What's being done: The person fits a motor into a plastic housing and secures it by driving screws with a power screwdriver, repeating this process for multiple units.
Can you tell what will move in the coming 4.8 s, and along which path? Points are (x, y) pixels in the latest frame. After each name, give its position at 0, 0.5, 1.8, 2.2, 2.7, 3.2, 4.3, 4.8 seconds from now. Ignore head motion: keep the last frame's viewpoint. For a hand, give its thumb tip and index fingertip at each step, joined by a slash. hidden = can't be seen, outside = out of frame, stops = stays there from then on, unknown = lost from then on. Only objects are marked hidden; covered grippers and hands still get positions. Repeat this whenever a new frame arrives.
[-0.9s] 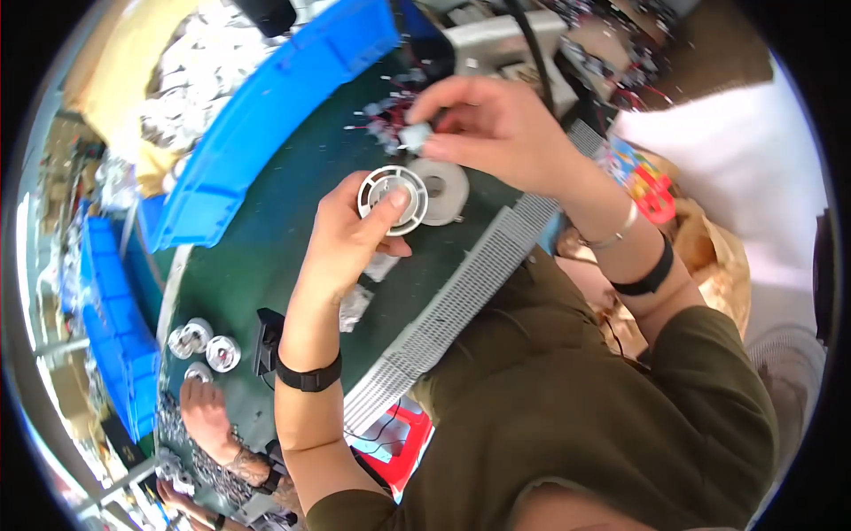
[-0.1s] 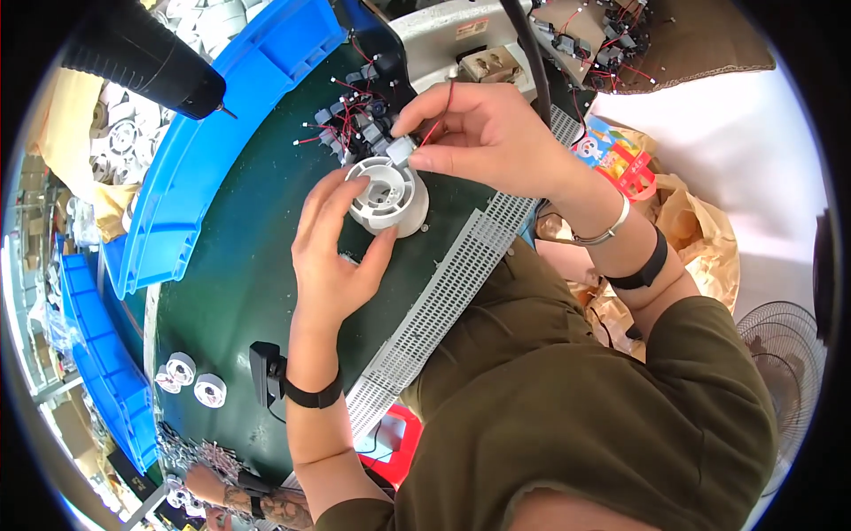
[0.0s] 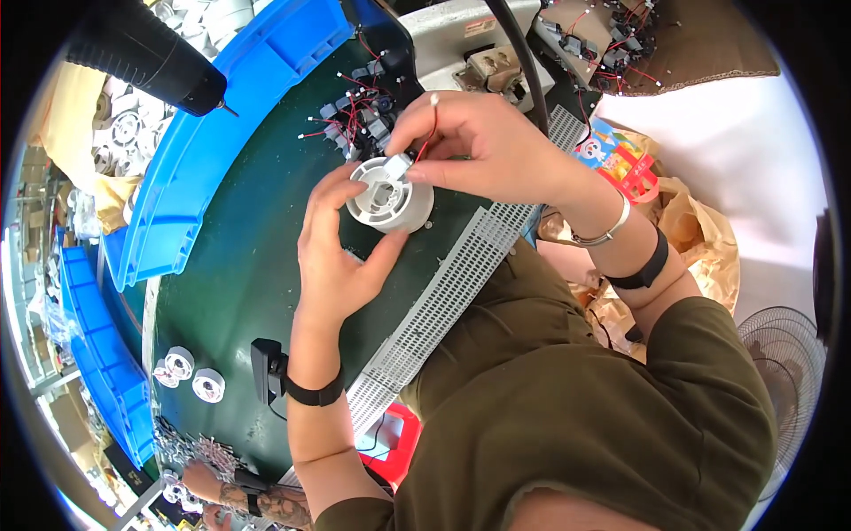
round white plastic housing: (382, 192) (387, 204) (389, 199) (389, 199) (394, 200) (393, 201) (224, 270) (176, 382)
small grey motor with red wires: (396, 166) (396, 192) (384, 201) (384, 204) (393, 194) (396, 193) (225, 270) hidden
black power screwdriver: (146, 56) (146, 56) (549, 34) (546, 50) (400, 123) (401, 119) (390, 50) (326, 50)
left hand: (398, 227)/(363, 177) (431, 216)/(363, 170) (394, 227)/(385, 199) (397, 227)/(382, 201) (411, 221)/(394, 195) (416, 218)/(398, 192) (251, 265)/(215, 258) (305, 132)/(295, 141)
right hand: (413, 175)/(392, 151) (402, 202)/(398, 181) outside outside (330, 28)/(360, 7) (300, 67)/(316, 31) outside (219, 33)/outside

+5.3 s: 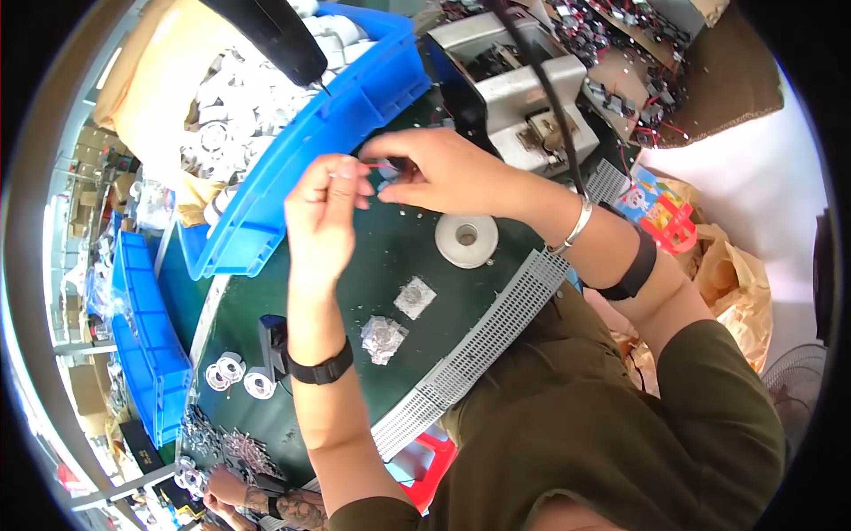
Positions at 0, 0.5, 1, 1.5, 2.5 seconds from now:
round white plastic housing: hidden hidden (380, 217) (469, 240) (470, 233)
small grey motor with red wires: (391, 169) (403, 197) (476, 158) (477, 217) (471, 232)
left hand: (354, 163)/(368, 169) (275, 96)/(255, 72) (401, 231)/(372, 172) (488, 257)/(456, 198) (480, 258)/(396, 199)
right hand: (389, 192)/(374, 162) (411, 217)/(395, 195) (476, 185)/(470, 145) (484, 231)/(468, 206) (325, 76)/(348, 14)

